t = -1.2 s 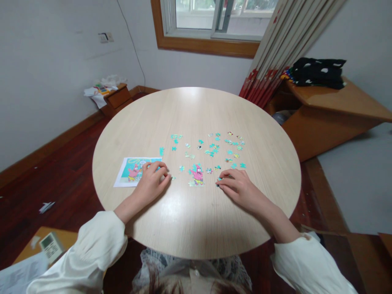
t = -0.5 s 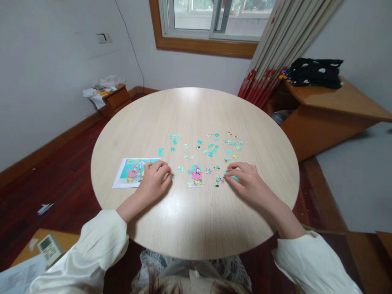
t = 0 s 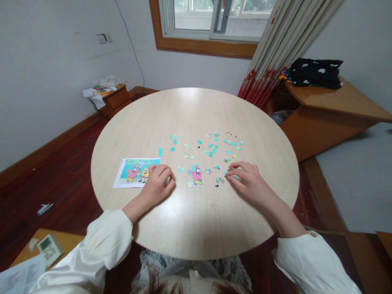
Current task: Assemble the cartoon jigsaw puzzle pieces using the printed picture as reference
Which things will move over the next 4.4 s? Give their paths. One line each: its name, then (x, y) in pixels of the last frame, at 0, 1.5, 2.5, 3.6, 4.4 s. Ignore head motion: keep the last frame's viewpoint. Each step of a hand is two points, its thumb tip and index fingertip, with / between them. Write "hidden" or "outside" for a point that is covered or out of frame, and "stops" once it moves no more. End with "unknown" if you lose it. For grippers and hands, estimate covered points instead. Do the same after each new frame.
small turquoise jigsaw piece: (211, 146) (211, 146) (209, 147) (190, 177) (191, 177)
right hand: (229, 176)/(225, 178) (231, 155)/(226, 156) (208, 149)/(207, 148) (191, 174)/(189, 177) (193, 174)/(190, 178)

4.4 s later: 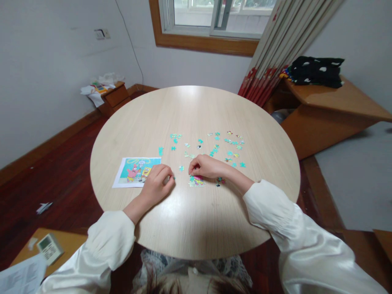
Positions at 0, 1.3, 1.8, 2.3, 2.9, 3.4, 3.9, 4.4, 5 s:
small turquoise jigsaw piece: (192, 177) (192, 178) (193, 166) (195, 148) (196, 150) (193, 148) (193, 148) (193, 148) hidden
left hand: (171, 175)/(172, 179) (188, 191)/(192, 187) (185, 185)/(189, 182) (157, 147)/(159, 149) (164, 156)/(165, 150) (161, 151)/(164, 153) (183, 152)/(186, 156) (185, 156)/(189, 157) (187, 156)/(190, 157)
right hand: (194, 174)/(190, 178) (194, 174)/(191, 177) (194, 161)/(193, 164) (197, 145)/(194, 148) (197, 146)/(192, 149) (197, 144)/(194, 145) (206, 145)/(200, 146) (204, 146)/(197, 147) (206, 154)/(205, 154)

